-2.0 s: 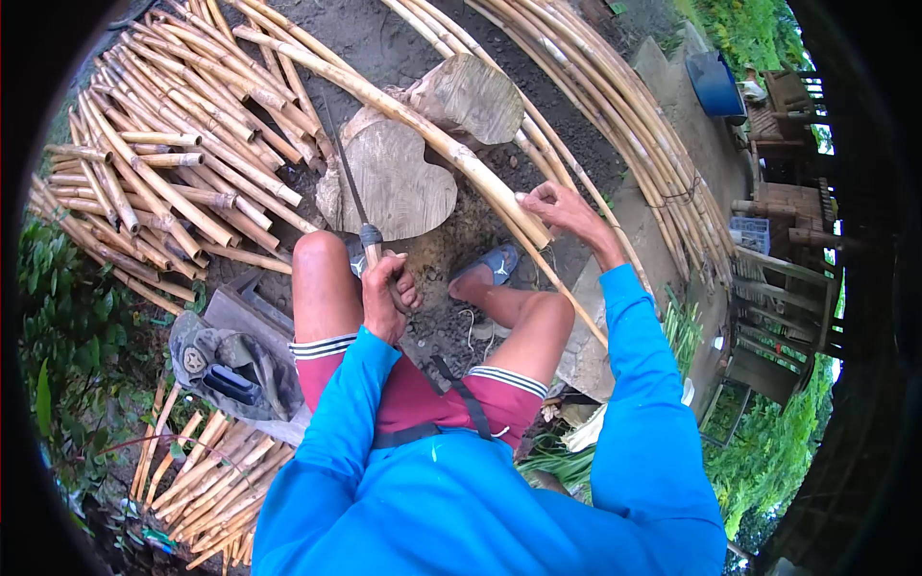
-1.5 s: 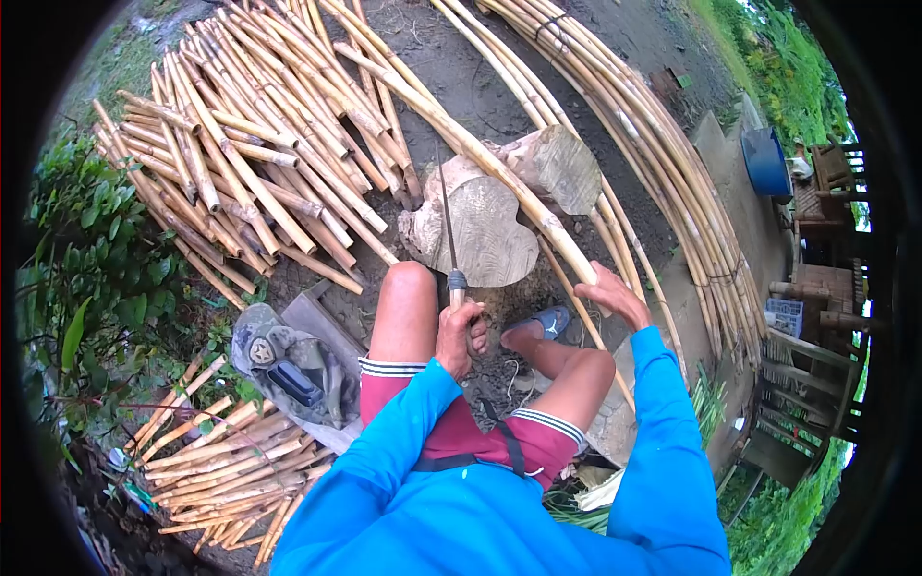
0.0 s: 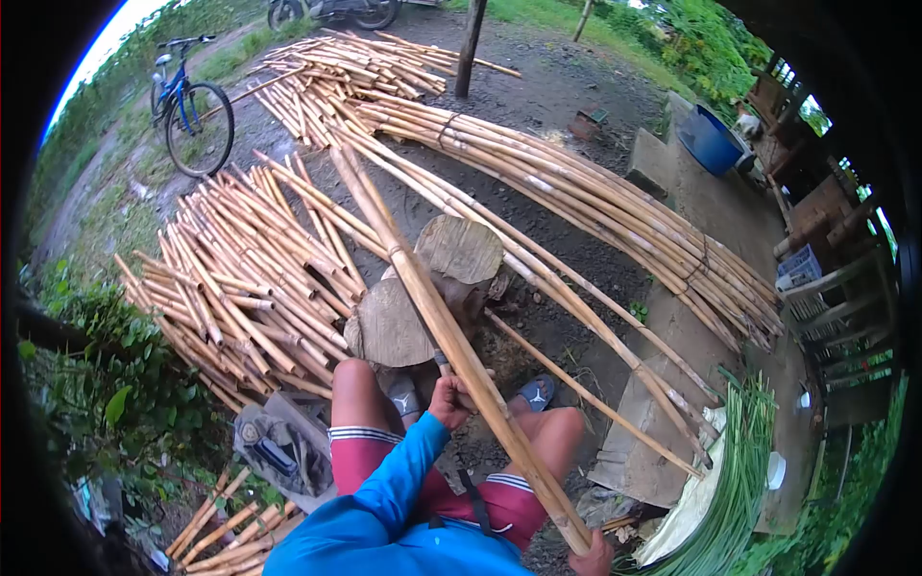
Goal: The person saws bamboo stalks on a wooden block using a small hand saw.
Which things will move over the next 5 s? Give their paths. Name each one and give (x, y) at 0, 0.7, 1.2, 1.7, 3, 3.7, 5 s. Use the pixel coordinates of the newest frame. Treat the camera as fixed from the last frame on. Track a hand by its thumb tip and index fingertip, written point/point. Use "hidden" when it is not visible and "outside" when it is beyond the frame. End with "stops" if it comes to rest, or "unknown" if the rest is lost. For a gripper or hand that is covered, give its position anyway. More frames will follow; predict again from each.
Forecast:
small hand saw: (435, 348) hidden hidden (250, 574) (239, 372) (398, 402) (395, 399)
pair of cut bamboo lengths: (439, 320) (243, 382) (211, 510) (261, 534) hidden hidden hidden
long thick bamboo pole: hidden hidden hidden hidden (566, 300) (566, 300) (532, 248)
left hand: (461, 390)/(484, 372) (315, 474)/(328, 417) (192, 543)/(175, 513) (247, 555)/(245, 543) (294, 430)/(291, 434) (375, 444)/(364, 435) (376, 443)/(361, 430)
right hand: (571, 554)/(591, 528) (580, 394)/(582, 369) (384, 396)/(363, 377) (333, 504)/(326, 481) (487, 438)/(488, 437) (541, 333)/(544, 326) (585, 295)/(582, 300)

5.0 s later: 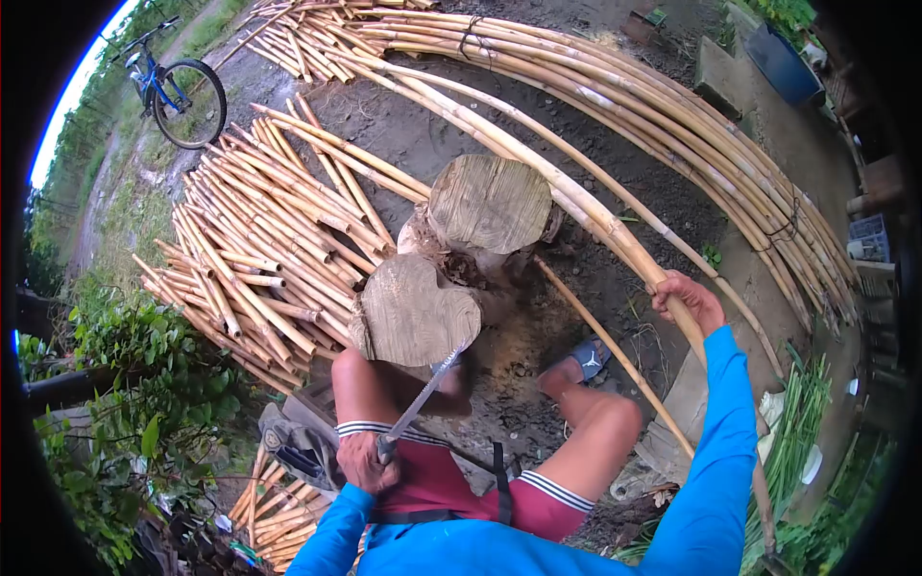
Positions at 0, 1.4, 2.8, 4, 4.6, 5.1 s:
small hand saw: (415, 406) (398, 393) (410, 381) (405, 392) (405, 379) (445, 448)
short thin bamboo stick: (617, 353) (617, 353) (640, 363) outside (672, 514) (710, 466)
long thick bamboo pole: (591, 210) (624, 370) (593, 353) stops
left hand: (395, 459)/(377, 448) (411, 454)/(389, 437) (410, 441)/(396, 442) (412, 450)/(398, 441) (409, 447)/(389, 433) (465, 492)/(431, 473)
right hand: (663, 288)/(657, 290) (702, 448)/(707, 434) (633, 389)/(645, 379) outside outside/(670, 574) (712, 452)/(708, 468)

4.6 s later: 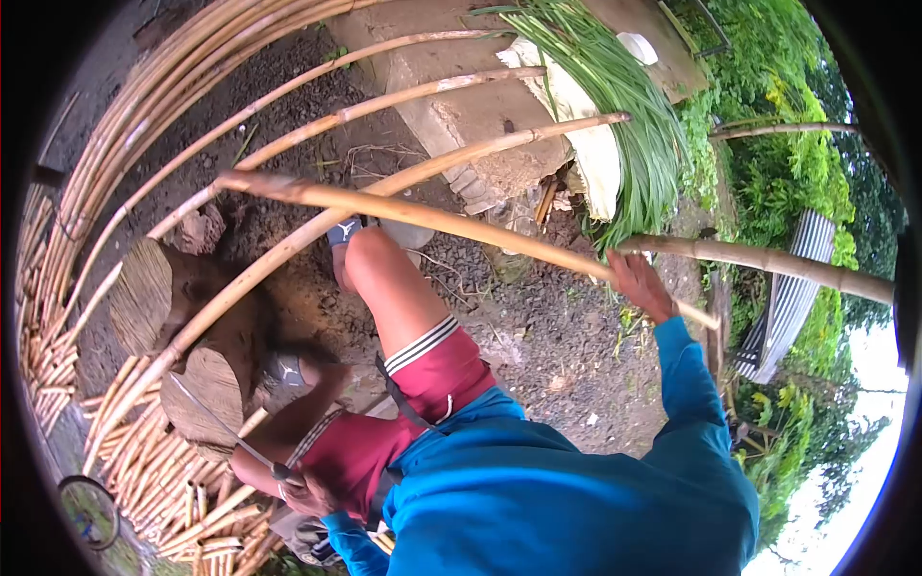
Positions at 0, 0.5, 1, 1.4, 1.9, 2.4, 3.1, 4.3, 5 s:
small hand saw: (238, 439) (256, 454) (239, 442) (238, 444) (248, 428) (245, 420) (252, 294) (258, 298) (254, 283)
short thin bamboo stick: (483, 232) (447, 159) (441, 143) (432, 151) (423, 178) (426, 185) (420, 186) (378, 146) (93, 271)
left hand: (298, 463)/(289, 471) (304, 459)/(296, 469) (301, 462)/(297, 479) (301, 470)/(286, 475) (305, 468)/(289, 470) (301, 462)/(286, 462) (287, 337)/(286, 343) (292, 335)/(293, 346) (303, 335)/(300, 332)
right hand: (615, 272)/(607, 252) (449, 148)/(478, 157) (476, 131)/(490, 135) (495, 124)/(505, 129) (495, 148)/(502, 146) (486, 155)/(495, 155) (483, 156)/(495, 156) (478, 114)/(499, 124) (447, 309)/(460, 295)

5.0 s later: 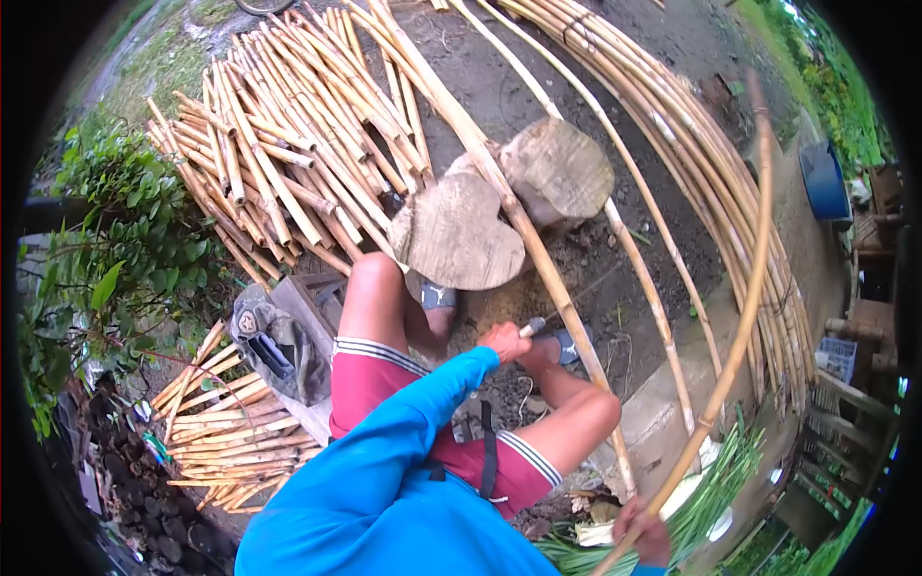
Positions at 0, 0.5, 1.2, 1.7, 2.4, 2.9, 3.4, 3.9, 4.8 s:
small hand saw: (568, 302) (573, 302) (535, 328) (576, 296) (566, 296) (556, 302) (555, 295) (557, 298) (562, 305)
short thin bamboo stick: (746, 324) (624, 206) (437, 67) (471, 139) (465, 147) (673, 202) (647, 318) (636, 383) (644, 360)
long thick bamboo pole: (545, 266) (545, 266) (545, 266) (545, 266) (545, 266) (545, 266) (545, 266) (545, 266) (558, 294)
left hand: (522, 353)/(516, 341) (524, 343)/(518, 339) (523, 343)/(517, 342) (527, 339)/(515, 337) (514, 336)/(497, 333) (517, 338)/(499, 339) (516, 334)/(503, 337) (523, 335)/(515, 337) (530, 340)/(506, 333)
right hand: (627, 518)/(629, 519) (600, 429)/(605, 437) (486, 177)/(500, 189) (488, 165)/(500, 172) (494, 182)/(508, 187) (698, 341)/(703, 345) (658, 391)/(663, 394) (659, 462)/(670, 459) (576, 307)/(571, 320)

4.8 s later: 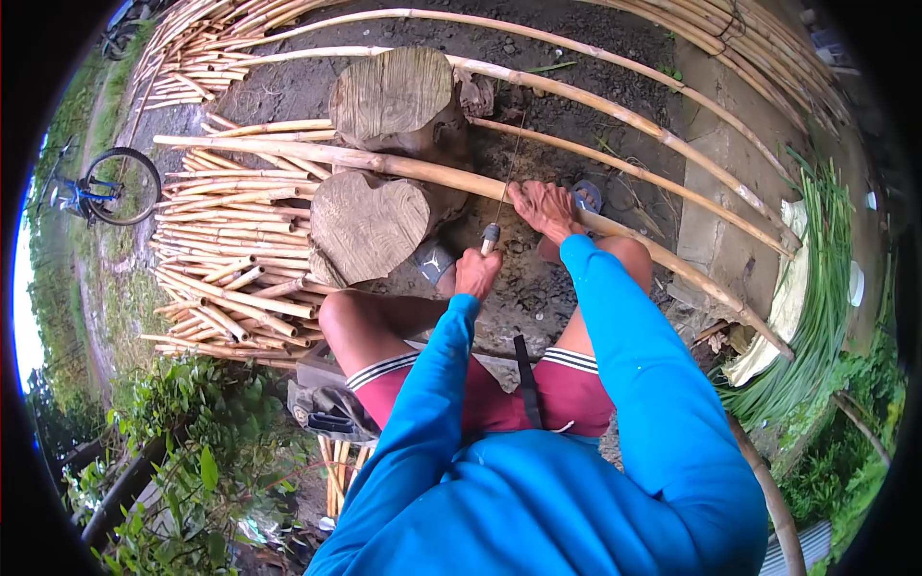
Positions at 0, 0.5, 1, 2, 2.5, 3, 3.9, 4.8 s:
small hand saw: (504, 194) (486, 246) (501, 196) (483, 244) (479, 253) (497, 199) (502, 182) (491, 219)
left hand: (498, 252)/(481, 260) (476, 304)/(464, 311) (494, 251)/(481, 262) (481, 304)/(466, 294) (472, 316)/(459, 308) (489, 263)/(478, 271) (499, 269)/(485, 268) (489, 271)/(479, 270)
right hand: (511, 187)/(526, 200) (511, 185)/(527, 200) (542, 216)/(554, 208) (549, 201)/(558, 195) (549, 199)/(557, 192) (549, 199)/(558, 192) (548, 204)/(554, 196) (550, 207)/(557, 198)

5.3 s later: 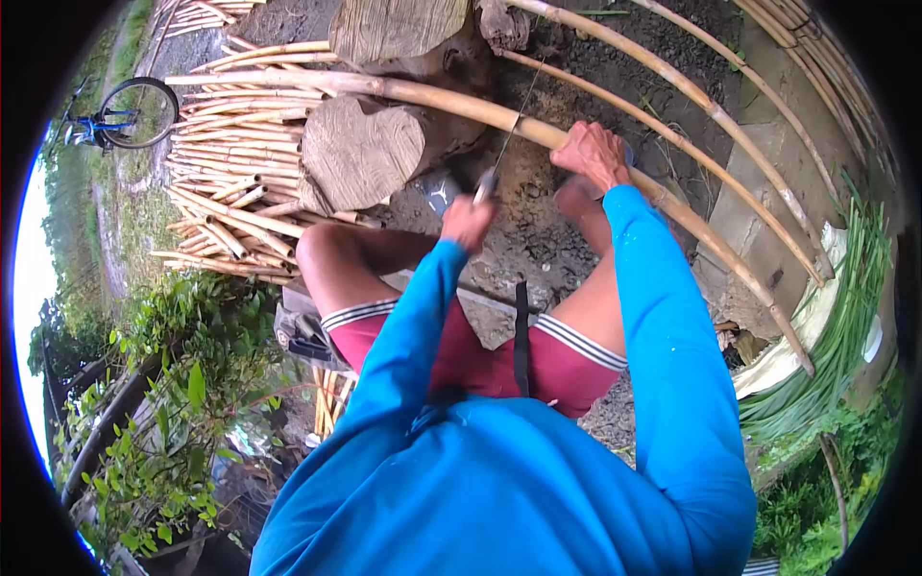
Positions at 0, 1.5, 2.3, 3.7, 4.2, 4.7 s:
small hand saw: (510, 134) (519, 115) (516, 124) (510, 141) (489, 185) (516, 127)
left hand: (490, 207)/(478, 211) (501, 192)/(488, 192) (493, 199)/(490, 186) (491, 207)/(483, 210) (500, 177)/(491, 182) (497, 201)/(489, 203)

